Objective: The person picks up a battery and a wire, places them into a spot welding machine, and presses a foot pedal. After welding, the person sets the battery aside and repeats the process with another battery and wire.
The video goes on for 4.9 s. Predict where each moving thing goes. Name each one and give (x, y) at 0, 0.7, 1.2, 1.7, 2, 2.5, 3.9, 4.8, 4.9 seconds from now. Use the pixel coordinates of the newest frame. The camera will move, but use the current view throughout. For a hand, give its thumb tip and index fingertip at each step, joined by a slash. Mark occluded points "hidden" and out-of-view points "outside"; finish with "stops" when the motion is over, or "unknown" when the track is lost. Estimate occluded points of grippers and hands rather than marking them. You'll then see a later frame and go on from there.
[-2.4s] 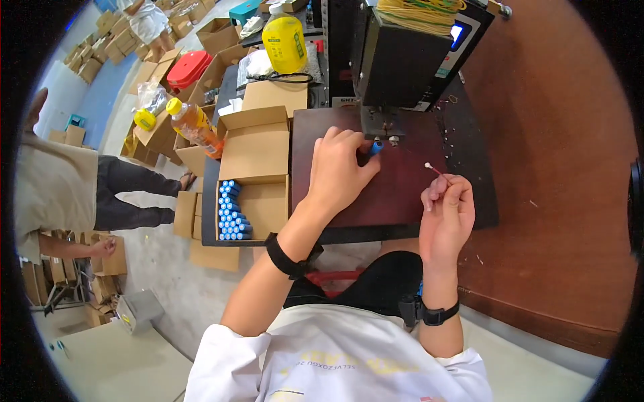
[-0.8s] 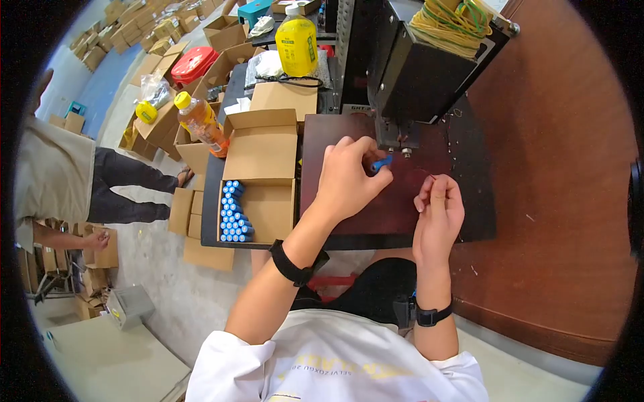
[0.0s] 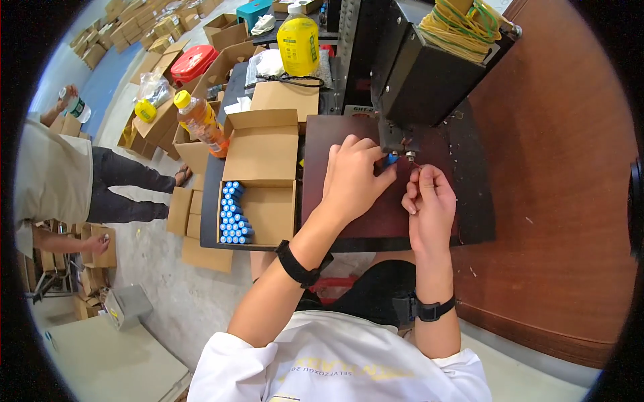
blue cylindrical battery: (389, 159) (389, 158) (474, 277) hidden hidden hidden hidden hidden hidden
blue cylindrical battery: hidden hidden hidden hidden (248, 230) (276, 192) (388, 158) stops
thin red and black wire with white connector: (417, 166) (415, 164) (492, 276) hidden hidden hidden hidden hidden hidden
thin red and black wire with white connector: hidden hidden hidden hidden (469, 232) (502, 234) (432, 184) (406, 160) (405, 160)
left hand: (389, 169)/(381, 164) (390, 168)/(384, 161) (377, 172)/(383, 164) (300, 187)/(310, 177) (250, 233)/(247, 225) (269, 198)/(265, 187) (387, 167)/(379, 159) stops
right hand: (427, 168)/(418, 170) (427, 166)/(418, 168) (501, 276)/(498, 274) (463, 240)/(466, 239) (475, 238)/(473, 235) (503, 238)/(499, 239) (438, 189)/(439, 194) (413, 168)/(412, 170) (413, 167)/(412, 169)

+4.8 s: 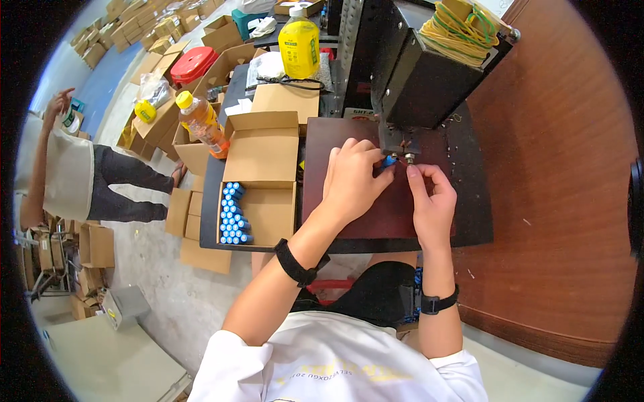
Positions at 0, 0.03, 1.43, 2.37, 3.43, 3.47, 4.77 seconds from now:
thin red and black wire with white connector: hidden hidden hidden hidden (466, 230) (458, 234) (415, 232)
left hand: (389, 172)/(380, 164) (389, 172)/(381, 164) (351, 173)/(361, 165) (343, 168)/(350, 162) (439, 241)/(443, 221) (443, 238)/(446, 219) (400, 239)/(400, 235)
right hand: (412, 170)/(410, 172) (412, 170)/(410, 172) (456, 221)/(457, 221) (432, 205)/(435, 211) (474, 243)/(480, 227) (467, 244)/(473, 228) (435, 231)/(426, 225)

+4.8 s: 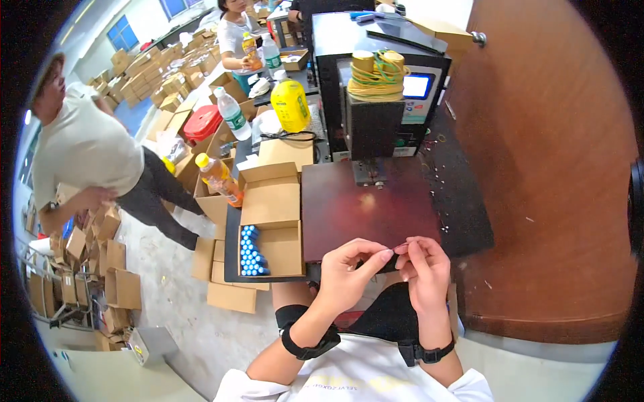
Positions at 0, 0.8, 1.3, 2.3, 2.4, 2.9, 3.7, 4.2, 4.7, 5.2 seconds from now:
blue cylindrical battery: hidden (256, 230) (277, 220) (368, 191) (369, 191) (368, 192) (369, 193) (369, 192) (409, 215) hidden
thin red and black wire with white connector: (399, 246) (420, 201) (421, 192) (415, 176) (413, 175) (415, 176) (395, 189) (390, 188) (427, 214) hidden
left hand: (386, 253)/(386, 250) (258, 232)/(251, 230) (271, 217)/(267, 215) (372, 201)/(361, 189) (371, 201)/(361, 189) (371, 201)/(358, 189) (370, 201)/(360, 202) (372, 200)/(366, 197) (364, 214)/(366, 203) (262, 260)/(258, 255)
right hand: (418, 243)/(411, 239) (432, 208)/(432, 199) (432, 198)/(434, 191) (425, 181)/(425, 178) (423, 180)/(423, 177) (426, 182)/(425, 179) (394, 198)/(397, 192) (394, 196)/(398, 192) (433, 220)/(436, 216) (488, 299)/(488, 297)

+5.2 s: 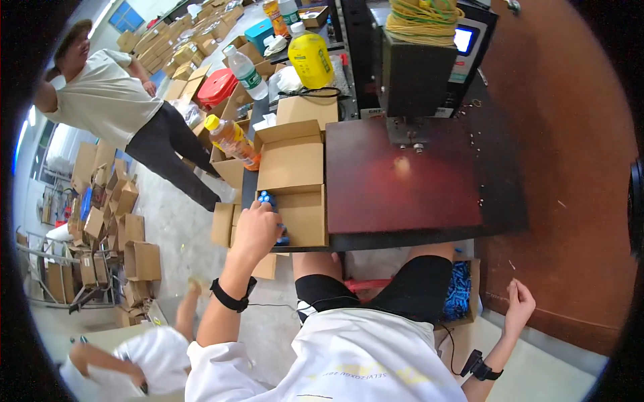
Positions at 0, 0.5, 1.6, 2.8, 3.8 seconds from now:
blue cylindrical battery: hidden (343, 184) (398, 157) (392, 162) (401, 157)
thin red and black wire with white connector: (513, 277) (463, 192) (441, 183) (417, 160) (419, 156)
left hand: (279, 229)/(275, 224) (328, 192)/(338, 171) (400, 166)/(388, 158) (399, 166)/(387, 159) (403, 167)/(398, 161)
right hand: (513, 283)/(513, 280) (475, 197)/(476, 200) (451, 183)/(454, 190) (428, 161)/(429, 171) (423, 156)/(423, 170)

